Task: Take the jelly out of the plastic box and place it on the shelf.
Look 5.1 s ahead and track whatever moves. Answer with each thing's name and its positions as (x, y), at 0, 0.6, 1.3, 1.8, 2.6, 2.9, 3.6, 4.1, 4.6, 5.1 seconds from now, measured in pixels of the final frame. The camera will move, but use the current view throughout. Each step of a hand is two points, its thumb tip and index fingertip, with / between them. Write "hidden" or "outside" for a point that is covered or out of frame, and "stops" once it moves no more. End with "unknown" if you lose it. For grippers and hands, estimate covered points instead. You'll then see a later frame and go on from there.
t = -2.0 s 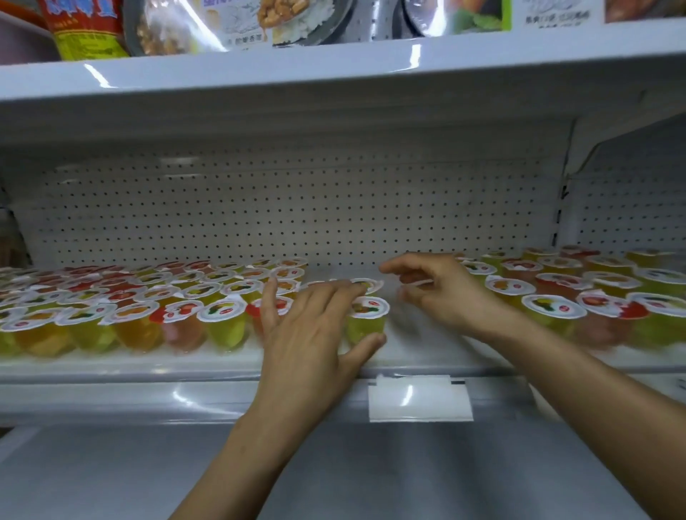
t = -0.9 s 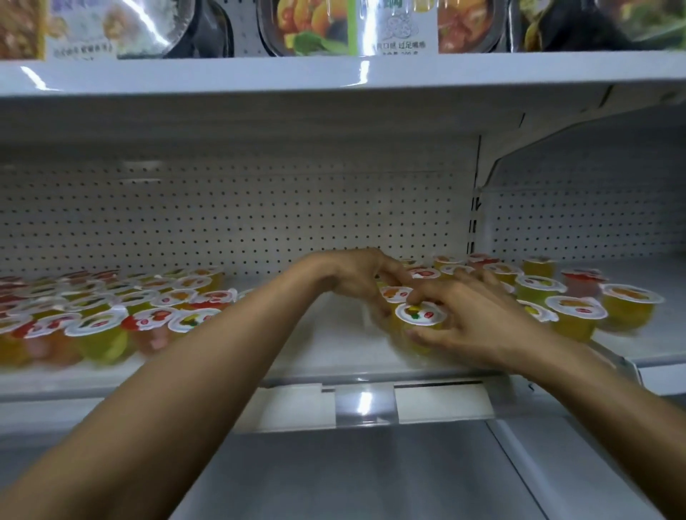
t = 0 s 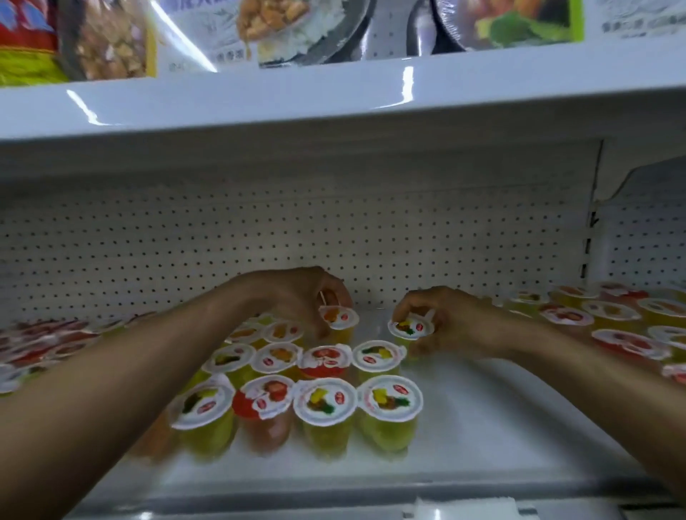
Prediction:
orange jelly cup: (338, 324) (331, 333) (325, 336) (325, 336) (325, 336) (325, 336) (325, 336) (325, 336) (325, 336) hidden
green pineapple jelly cup: (411, 332) (371, 332) (367, 330) (367, 330) (367, 330) (367, 330) (367, 330) (367, 330) (367, 330) hidden
orange jelly cup: hidden hidden hidden (478, 308) (422, 319) (342, 313) (332, 314) (327, 313) (327, 313) hidden
green pineapple jelly cup: hidden hidden hidden (505, 330) (472, 331) (408, 321) (365, 310) (361, 312) (361, 311) hidden
left hand: (326, 343)/(350, 311) (326, 325)/(339, 318) (327, 322)/(346, 324) (456, 291)/(468, 277) (424, 321)/(436, 312) (353, 325)/(361, 309) (330, 307)/(339, 303) (335, 305)/(341, 299) (327, 306)/(331, 299) (405, 346)/(407, 324)
right hand: (402, 354)/(393, 328) (382, 335)/(363, 326) (374, 327)/(366, 313) (487, 331)/(495, 314) (468, 333)/(460, 319) (412, 325)/(401, 311) (369, 310)/(361, 305) (369, 317)/(357, 307) (372, 306)/(361, 295) (454, 344)/(437, 329)

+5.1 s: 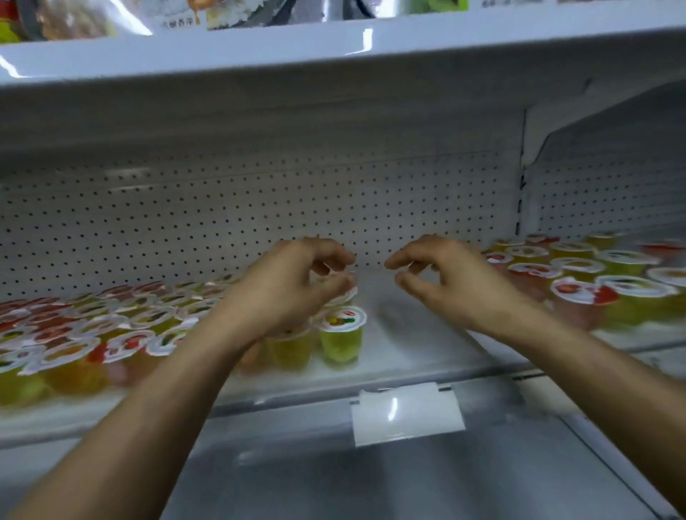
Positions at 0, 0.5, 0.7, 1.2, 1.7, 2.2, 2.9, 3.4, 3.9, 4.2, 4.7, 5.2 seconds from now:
red strawberry jelly cup: (581, 302) (581, 302) (587, 305) (468, 316) (450, 321) (401, 320) (387, 324) (380, 324) (384, 333) stops
green pineapple jelly cup: (632, 299) (632, 299) (636, 303) (519, 314) (495, 314) (457, 317) (441, 318) stops
red strawberry jelly cup: hidden hidden hidden (498, 264) (498, 264) (498, 264) (498, 264) (498, 264) (498, 264) (498, 264) (492, 265) (406, 283)
red strawberry jelly cup: hidden hidden hidden (549, 279) (549, 279) (549, 279) (549, 279) (549, 279) (549, 279) (549, 279) (536, 277) (457, 280)
left hand: (355, 277)/(357, 262) (617, 320)/(567, 276) (641, 314)/(570, 274) (505, 317)/(461, 306) (471, 331)/(464, 302) (446, 338)/(389, 279) (420, 342)/(385, 294) (413, 334)/(384, 308) (511, 256)/(488, 242) (496, 273)/(500, 250) (498, 277)/(506, 258) (413, 288)/(423, 271)
right hand: (396, 274)/(383, 265) (645, 299)/(619, 257) (651, 309)/(622, 266) (538, 332)/(523, 302) (507, 326)/(500, 302) (459, 329)/(461, 305) (442, 330)/(443, 305) (442, 330)/(445, 307) (530, 273)/(518, 248) (533, 272)/(518, 263) (531, 280)/(511, 265) (456, 290)/(439, 274)

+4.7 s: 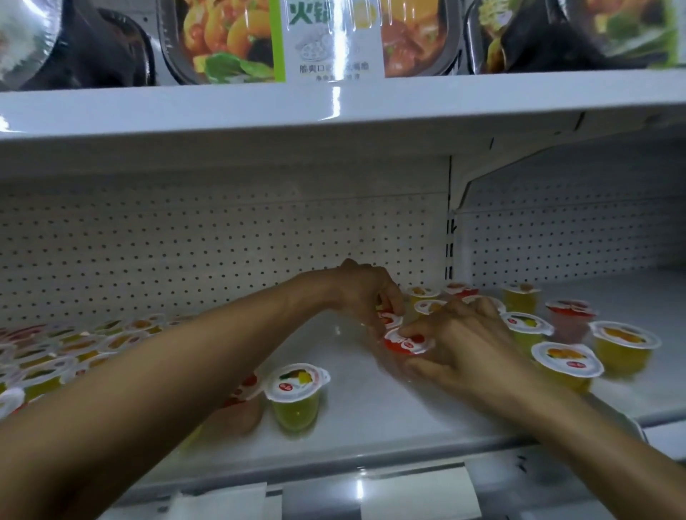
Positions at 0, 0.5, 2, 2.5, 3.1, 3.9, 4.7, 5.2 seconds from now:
red strawberry jelly cup: (388, 323) (288, 343) (248, 356) stops
red strawberry jelly cup: (407, 348) (328, 346) (294, 354) stops
green pineapple jelly cup: (377, 307) (377, 307) (374, 307) (299, 325) (255, 332) stops
orange jelly cup: (433, 314) (433, 314) (433, 314) (433, 314) (433, 314) (434, 320) (292, 294) (268, 285)
orange jelly cup: (471, 341) (471, 341) (471, 341) (471, 341) (471, 341) (464, 341) (376, 332) (301, 323)
left hand: (388, 339)/(404, 316) (287, 352)/(308, 330) (258, 339)/(280, 341) (195, 311)/(217, 310) (221, 338)/(236, 327) (439, 325)/(458, 294) (297, 298)/(305, 275) (273, 288)/(276, 264)
right hand: (395, 355)/(392, 330) (325, 359)/(310, 340) (376, 314)/(360, 287) (307, 315)/(292, 315) (265, 321)/(245, 313) (462, 351)/(445, 326) (367, 337)/(362, 319) (290, 330)/(288, 320)

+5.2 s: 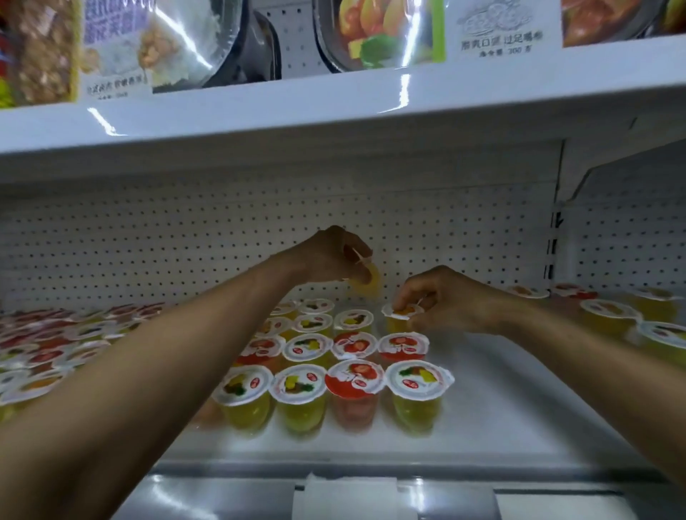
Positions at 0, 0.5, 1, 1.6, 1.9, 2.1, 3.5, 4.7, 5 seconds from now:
red strawberry jelly cup: (355, 392) (355, 392) (355, 392) (355, 392) (355, 392) (355, 392) (355, 392) (360, 389) (320, 386)
green pineapple jelly cup: (417, 395) (417, 395) (417, 395) (417, 395) (417, 395) (417, 395) (417, 395) (413, 400) (437, 407)
orange jelly cup: (364, 277) (356, 298) (350, 305) (350, 305) (351, 306) (351, 306) hidden hidden hidden
orange jelly cup: (526, 294) (526, 294) (526, 294) (516, 291) (511, 290) (465, 302) hidden hidden hidden
left hand: (372, 280)/(371, 255) (366, 307)/(362, 289) (349, 301)/(359, 297) (357, 326)/(369, 323) (350, 319)/(361, 303) (346, 314)/(352, 291) (378, 410)/(367, 361) (386, 427)/(377, 372) (532, 451)/(495, 378)
right hand: (395, 324)/(391, 313) (383, 308)/(371, 301) (379, 312)/(361, 312) (486, 283)/(487, 261) (518, 303)/(506, 286) (461, 309)/(451, 284) (400, 336)/(387, 324) (396, 419)/(389, 361) (521, 441)/(507, 376)

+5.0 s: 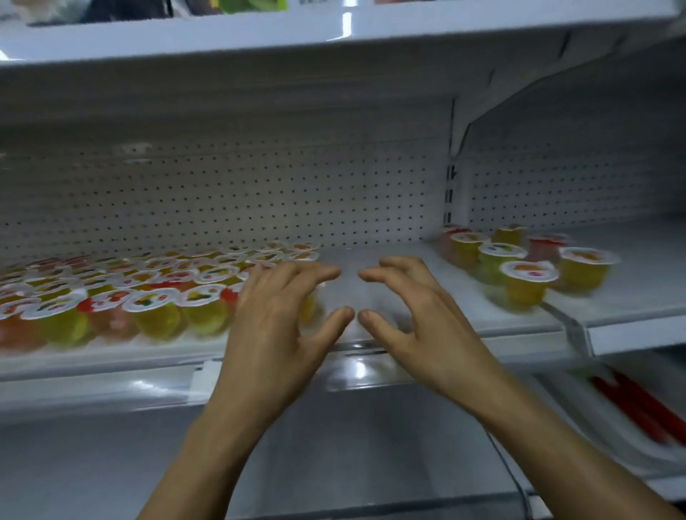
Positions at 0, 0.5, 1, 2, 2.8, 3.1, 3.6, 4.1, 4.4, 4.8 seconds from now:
orange jelly cup: (526, 284) (534, 282) (449, 290) (346, 296) stops
orange jelly cup: (584, 269) (627, 265) (583, 258) (381, 273) (343, 266) stops
green pineapple jelly cup: (501, 262) (501, 262) (501, 262) (501, 262) (501, 262) (505, 260) (512, 258) (392, 226) (314, 220) (300, 223)
red strawberry jelly cup: (548, 248) (548, 248) (548, 248) (548, 248) (548, 248) (548, 248) (551, 250) (437, 271) (377, 259) (341, 255)
left hand: (352, 306)/(342, 268) (584, 303)/(545, 247) (476, 304)/(461, 272) (367, 307)/(326, 257) (387, 301)/(341, 250) (527, 258)/(494, 210) (521, 267)/(507, 244) (411, 231)/(403, 203) (334, 215)/(320, 195) (318, 221)/(302, 200)
right hand: (359, 310)/(356, 269) (590, 271)/(590, 230) (549, 274)/(546, 240) (373, 288)/(361, 263) (366, 271)/(340, 244) (496, 247)/(478, 226) (542, 258)/(542, 237) (430, 280)/(428, 256) (373, 269)/(368, 247) (350, 245)/(338, 248)

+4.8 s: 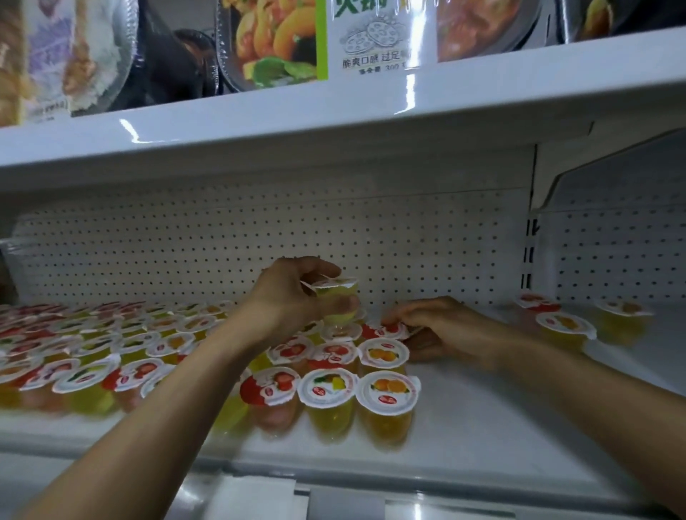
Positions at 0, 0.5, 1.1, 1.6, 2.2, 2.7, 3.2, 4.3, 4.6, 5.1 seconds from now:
green pineapple jelly cup: (337, 300) (406, 285) (388, 314) (385, 313) (385, 313) (385, 313) hidden hidden hidden hidden
red strawberry jelly cup: (535, 309) (535, 309) (535, 309) (535, 309) (533, 316) (450, 359) (433, 359) (416, 352) (420, 350) (427, 347)
orange jelly cup: (564, 331) (564, 331) (564, 331) (564, 331) (526, 352) (485, 375) (480, 388) (445, 405) (455, 408) (455, 408)
yellow-orange jelly cup: (622, 321) (622, 321) (622, 321) (622, 321) (622, 321) (622, 321) (622, 321) (622, 321) (622, 321) (602, 316)
left hand: (357, 301)/(342, 270) (382, 280)/(368, 244) (352, 319)/(354, 308) (370, 300)/(369, 290) (432, 355)/(423, 361) (436, 438)/(418, 349) (421, 436)/(403, 349) (444, 442)/(405, 343) (507, 431)/(466, 342) (492, 424)/(468, 354)
right hand: (396, 322)/(382, 326) (399, 264)/(397, 265) (385, 309)/(385, 313) (409, 286)/(406, 292) (524, 325)/(514, 302) (446, 375)/(431, 345) (445, 389)/(447, 317) (419, 340)/(412, 358) (498, 314)/(495, 296) (605, 328)/(598, 315)

